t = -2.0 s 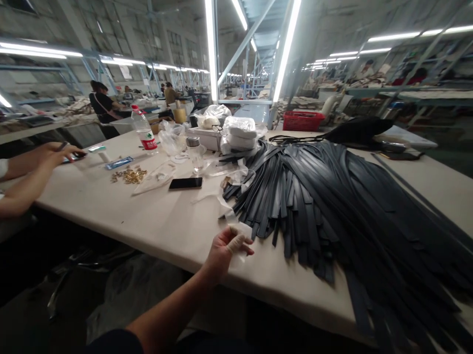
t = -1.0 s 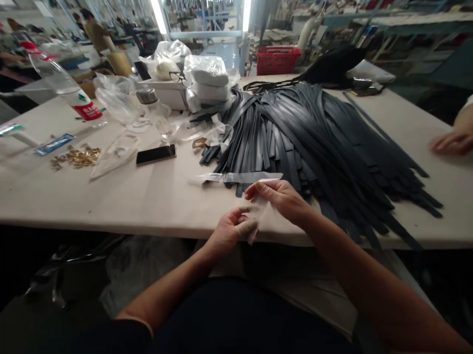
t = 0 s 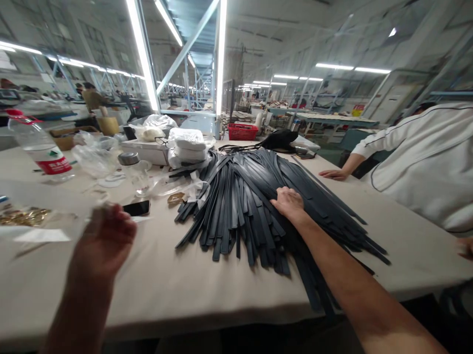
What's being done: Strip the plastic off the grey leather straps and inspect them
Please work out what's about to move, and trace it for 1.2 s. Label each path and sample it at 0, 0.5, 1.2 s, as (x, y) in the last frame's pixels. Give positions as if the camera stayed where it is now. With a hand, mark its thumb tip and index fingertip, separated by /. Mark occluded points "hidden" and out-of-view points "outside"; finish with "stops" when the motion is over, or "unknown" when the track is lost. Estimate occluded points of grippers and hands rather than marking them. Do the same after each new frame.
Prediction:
clear plastic sleeve: (48, 231) (175, 248) (192, 241)
grey leather strap: hidden (288, 189) (266, 196)
left hand: (97, 219)/(108, 214) (207, 252)/(210, 250) (230, 260)/(233, 262)
right hand: (272, 201)/(276, 197) (284, 190)/(289, 189) (279, 204)/(281, 205)

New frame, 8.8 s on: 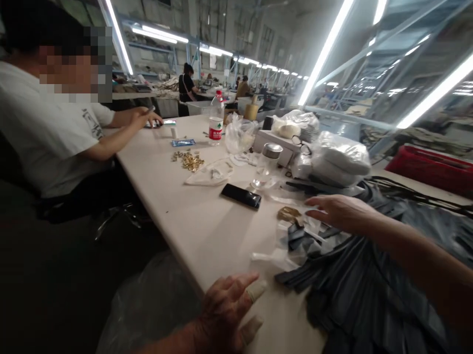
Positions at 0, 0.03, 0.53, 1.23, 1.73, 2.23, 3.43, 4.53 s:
clear plastic sleeve: (276, 260) (276, 260) (276, 260) (274, 249) (292, 260) (285, 317) (300, 282) (313, 286)
left hand: (262, 319)/(266, 285) (262, 321)/(266, 286) (245, 322)/(258, 294) (266, 266)/(264, 252) (319, 325)/(302, 315) outside (309, 335)/(286, 322) (379, 352)/outside
right hand: (307, 201)/(308, 201) (292, 207)/(293, 205) (256, 258)/(255, 237) outside outside outside (375, 341)/(361, 327) outside

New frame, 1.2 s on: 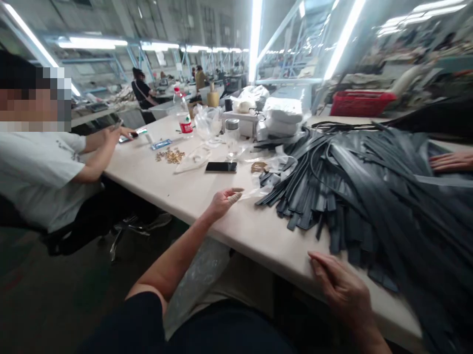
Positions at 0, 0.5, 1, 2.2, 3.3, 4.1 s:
clear plastic sleeve: (252, 195) (262, 194) (265, 226) (270, 205) (278, 203) (277, 224)
grey leather strap: hidden hidden hidden hidden (376, 185) (325, 311)
left hand: (241, 196)/(241, 193) (269, 205)/(266, 211) (287, 246)/(290, 255) (264, 210)/(256, 215) (300, 205)/(304, 209) (316, 246)/(316, 249)
right hand: (315, 265)/(308, 255) (315, 258)/(304, 254) (286, 223)/(280, 231) (300, 204)/(296, 203) (381, 196)/(378, 199) outside

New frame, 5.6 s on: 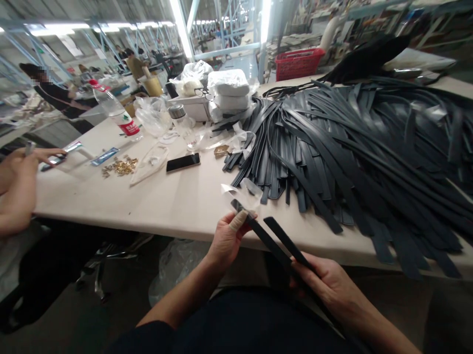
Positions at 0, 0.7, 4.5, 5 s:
clear plastic sleeve: (244, 198) (234, 203) (235, 221) (240, 236)
grey leather strap: (272, 246) (250, 221) (251, 237) (249, 243)
grey leather strap: (292, 249) (275, 229) (282, 255) (283, 262)
left hand: (250, 214)/(254, 216) (268, 243)/(273, 247) (263, 245)/(272, 254) (249, 237)/(265, 242)
right hand: (289, 259)/(288, 274) (271, 248)/(272, 260) (278, 270)/(277, 278) (280, 275)/(282, 285)

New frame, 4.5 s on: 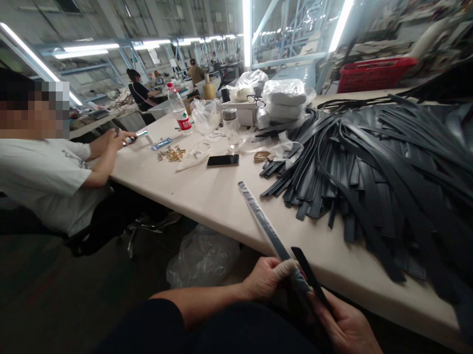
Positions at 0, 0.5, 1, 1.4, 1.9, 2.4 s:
clear plastic sleeve: (266, 228) (268, 244) (271, 266) (287, 282) (334, 327) (350, 317)
grey leather strap: (279, 249) (276, 254) (273, 270) (287, 282) (328, 322) (345, 280)
grey leather strap: (313, 280) (312, 288) (318, 307) outside (387, 307) (381, 317)
left hand: (294, 261)/(301, 275) (279, 248)/(294, 259) (239, 209)/(251, 209) (230, 187)/(235, 189) (329, 248)/(336, 250) (355, 256)/(364, 261)
right hand: (306, 294)/(301, 303) (308, 301)/(305, 314) (318, 324)/(318, 343) outside (387, 334)/(358, 326) (377, 323)/(352, 321)

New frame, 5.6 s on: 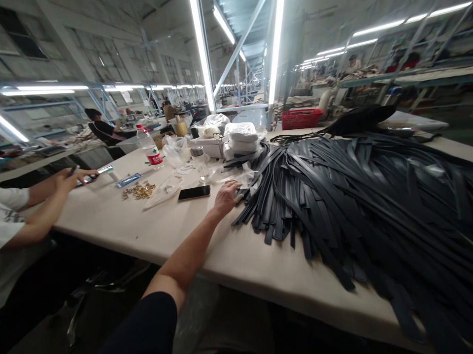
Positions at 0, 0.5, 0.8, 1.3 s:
clear plastic sleeve: (245, 181) (242, 183) (241, 209) (232, 229)
left hand: (242, 196)/(243, 187) (239, 190)/(235, 193) (236, 220)/(227, 229) (240, 257)/(239, 257)

